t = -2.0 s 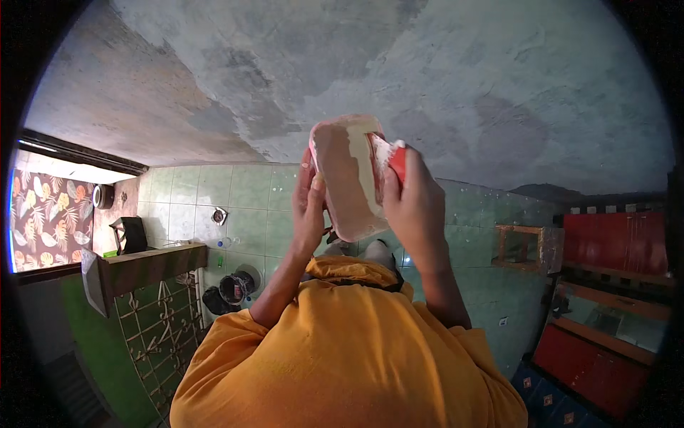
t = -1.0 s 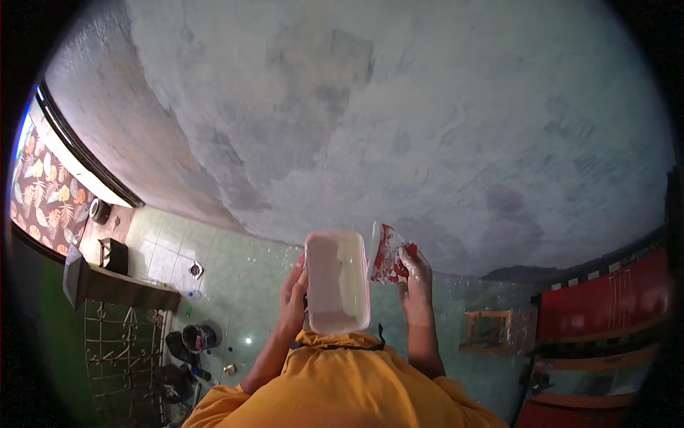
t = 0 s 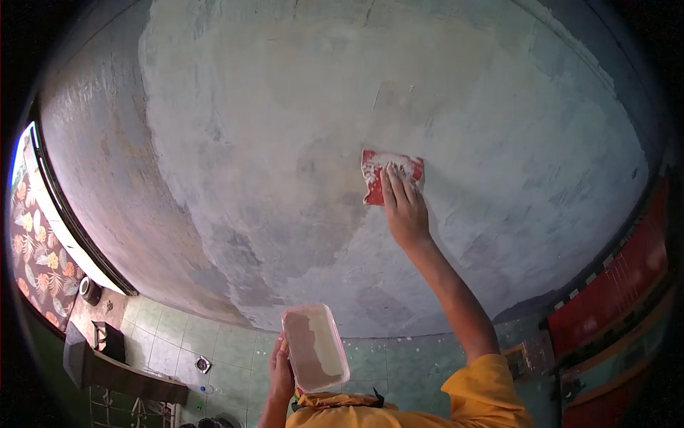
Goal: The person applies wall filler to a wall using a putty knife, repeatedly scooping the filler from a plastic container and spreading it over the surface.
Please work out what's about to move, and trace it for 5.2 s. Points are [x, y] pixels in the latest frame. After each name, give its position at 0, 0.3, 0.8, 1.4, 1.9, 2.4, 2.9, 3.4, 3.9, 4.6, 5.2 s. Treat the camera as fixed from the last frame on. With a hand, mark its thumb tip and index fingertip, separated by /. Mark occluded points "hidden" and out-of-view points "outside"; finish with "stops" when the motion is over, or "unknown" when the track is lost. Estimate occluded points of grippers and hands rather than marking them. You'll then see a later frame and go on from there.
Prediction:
pink plastic filler container: [315, 348] [312, 348] [310, 350] [314, 350] [301, 355] [301, 356] [295, 356] [294, 357] [293, 356] [285, 358] [295, 350]
red plastic putty knife: [389, 174] [404, 87] [420, 100] [414, 109] [398, 160] [359, 186] [340, 208] [333, 213] [341, 230] [366, 149] [380, 117]
left hand: [284, 341]/[290, 329] [281, 339]/[288, 328] [278, 344]/[286, 331] [282, 341]/[290, 329] [269, 348]/[276, 335] [269, 348]/[276, 336] [264, 352]/[270, 337] [260, 350]/[271, 339] [262, 349]/[268, 335] [254, 352]/[260, 338] [263, 342]/[271, 331]
right hand: [390, 192]/[387, 168] [418, 109]/[409, 82] [436, 118]/[429, 95] [427, 138]/[422, 111] [414, 177]/[407, 152] [370, 201]/[363, 177] [351, 222]/[342, 201] [340, 220]/[333, 202] [347, 242]/[338, 224] [385, 167]/[375, 145] [398, 134]/[390, 107]

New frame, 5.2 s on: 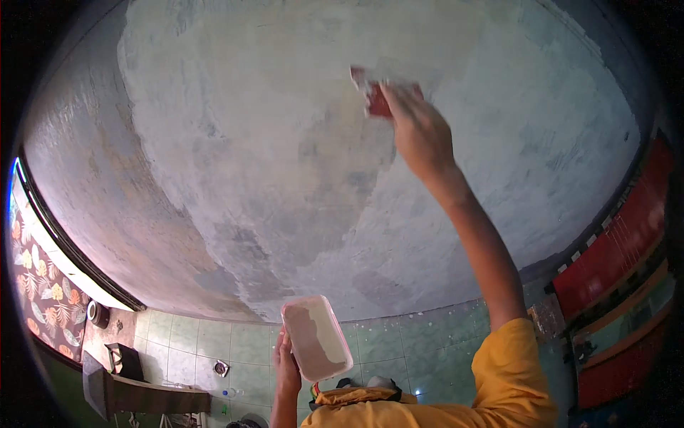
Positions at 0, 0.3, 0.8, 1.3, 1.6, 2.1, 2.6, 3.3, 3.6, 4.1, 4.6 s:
pink plastic filler container: [316, 338] [318, 337] [314, 341] [330, 322] [349, 324] [388, 332] [403, 335] [354, 335] [309, 330] [272, 320] [290, 320]
red plastic putty knife: [381, 93] [353, 183] [347, 167] [366, 296] [417, 287] [417, 312] [424, 298] [400, 295] [357, 318] [314, 354] [391, 136]
left hand: [284, 335]/[289, 323] [285, 337]/[290, 323] [282, 341]/[285, 327] [293, 318]/[293, 301] [315, 319]/[315, 306] [356, 332]/[349, 320] [373, 334]/[362, 319] [351, 311]/[327, 299] [304, 299]/[294, 292] [257, 295]/[265, 298] [262, 298]/[275, 295]
right hand: [400, 109]/[389, 82] [362, 189]/[352, 170] [355, 180]/[346, 160] [378, 283]/[369, 285] [426, 299]/[423, 288] [413, 329]/[410, 312] [430, 303]/[430, 296] [403, 285]/[398, 265] [355, 306]/[349, 291] [316, 336]/[311, 331] [396, 145]/[404, 134]

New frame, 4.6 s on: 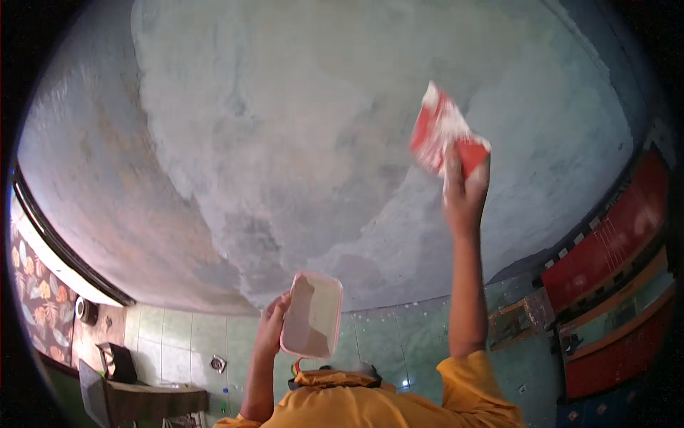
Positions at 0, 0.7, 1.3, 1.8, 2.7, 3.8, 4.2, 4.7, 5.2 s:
pink plastic filler container: [312, 316] [316, 324] [317, 329] [311, 328] [306, 331] [305, 331] [310, 332] [305, 331] [299, 332]
red plastic putty knife: [445, 136] [435, 61] [417, 46] [364, 110] [344, 165] [357, 175] [348, 175] [353, 132] [381, 123]
left hand: [283, 295]/[294, 290] [290, 304]/[296, 299] [292, 310]/[298, 303] [284, 312]/[288, 305] [278, 317]/[281, 309] [279, 316]/[283, 307] [284, 317]/[284, 308] [279, 316]/[280, 307] [273, 318]/[277, 310]
right hand: [451, 145]/[456, 135] [445, 89]/[442, 59] [437, 70]/[428, 42] [382, 127]/[372, 100] [352, 178]/[344, 159] [368, 188]/[360, 166] [356, 186]/[345, 171] [363, 145]/[353, 125] [387, 147]/[380, 122]

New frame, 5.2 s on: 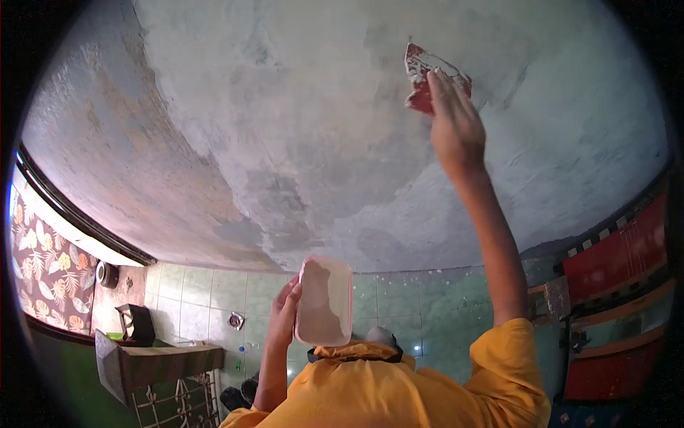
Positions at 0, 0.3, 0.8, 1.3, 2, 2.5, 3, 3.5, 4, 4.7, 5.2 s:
pink plastic filler container: [324, 301] [329, 301] [317, 307] [332, 297] [391, 321] [421, 353] [413, 357] [430, 359] [410, 353] [396, 351] [344, 359]
red plastic putty knife: [432, 80] [387, 183] [355, 195] [365, 284] [428, 309] [449, 322] [466, 332] [483, 328] [440, 365] [439, 344] [404, 295]
left hand: [297, 286]/[301, 275] [302, 284]/[306, 275] [289, 293]/[293, 283] [300, 286]/[300, 273] [360, 322]/[355, 307] [393, 359]/[382, 342] [392, 354]/[379, 338] [432, 343]/[406, 321] [407, 335]/[394, 326] [367, 352]/[372, 338] [314, 356]/[320, 347]
right hand: [437, 107]/[431, 80] [395, 197]/[386, 176] [357, 209]/[350, 190] [377, 270]/[371, 270] [430, 323]/[425, 313] [431, 343]/[435, 321] [476, 327]/[477, 318] [489, 319]/[490, 305] [441, 354]/[436, 347] [447, 341]/[439, 335] [412, 295]/[407, 291]

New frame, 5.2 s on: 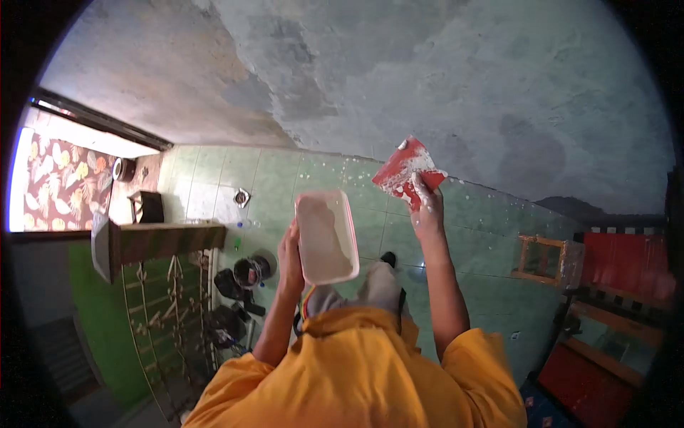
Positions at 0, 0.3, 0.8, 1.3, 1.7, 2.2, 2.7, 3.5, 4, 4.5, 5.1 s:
pink plastic filler container: [327, 236] [302, 244] [288, 248] [291, 252] [301, 229] [323, 211] [333, 225] [306, 215] [289, 196] [264, 181] [253, 189]
red plastic putty knife: [408, 173] [376, 107] [369, 108] [364, 108] [367, 132] [351, 226] [350, 209] [350, 218] [363, 176] [350, 123] [358, 120]
left hand: [293, 225]/[305, 218] [280, 228]/[284, 220] [268, 233]/[277, 230] [270, 238]/[278, 234] [280, 222]/[283, 213] [299, 203]/[304, 187] [302, 213]/[304, 186] [267, 205]/[275, 180] [253, 190]/[262, 176] [238, 170]/[249, 169] [228, 177]/[239, 176]
right hand: [418, 175]/[414, 170] [379, 122]/[382, 107] [371, 118]/[368, 102] [368, 117]/[364, 101] [370, 142]/[370, 129] [361, 220]/[367, 216] [353, 212]/[358, 192] [373, 209]/[371, 203] [378, 174]/[377, 171] [354, 119]/[357, 119] [359, 116]/[363, 116]

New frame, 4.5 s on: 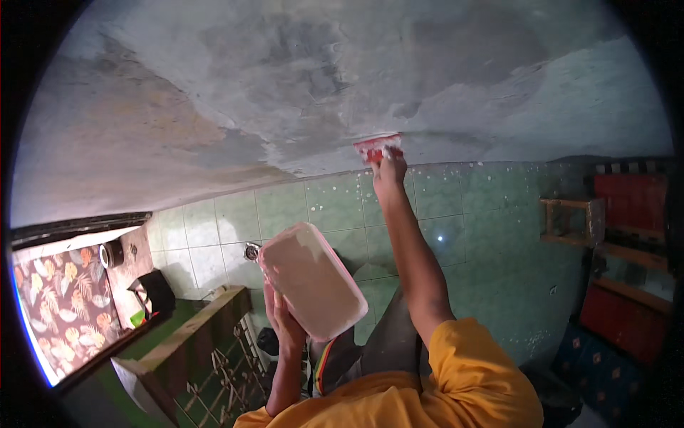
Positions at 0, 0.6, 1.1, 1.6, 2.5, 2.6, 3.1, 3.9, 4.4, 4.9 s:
pink plastic filler container: [312, 281] [295, 290] [303, 295] [305, 296] [298, 298] [297, 297] [292, 294] [272, 285] [271, 291] [264, 294]
red plastic putty knife: [378, 148] [388, 142] [398, 142] [405, 143] [426, 111] [426, 118] [426, 121] [369, 140] [364, 149] [366, 131]
left hand: [270, 283]/[279, 267] [256, 289]/[265, 274] [260, 293]/[268, 279] [263, 294]/[272, 279] [256, 297]/[264, 281] unknown
right hand: [383, 142]/[384, 140] [390, 138]/[393, 134] [403, 142]/[408, 137] [412, 140]/[416, 134] [437, 119]/[440, 109] [440, 125]/[444, 116] [438, 126]/[439, 119] [374, 132]/[376, 129] [366, 146]/[368, 142] [379, 134]/[383, 127]

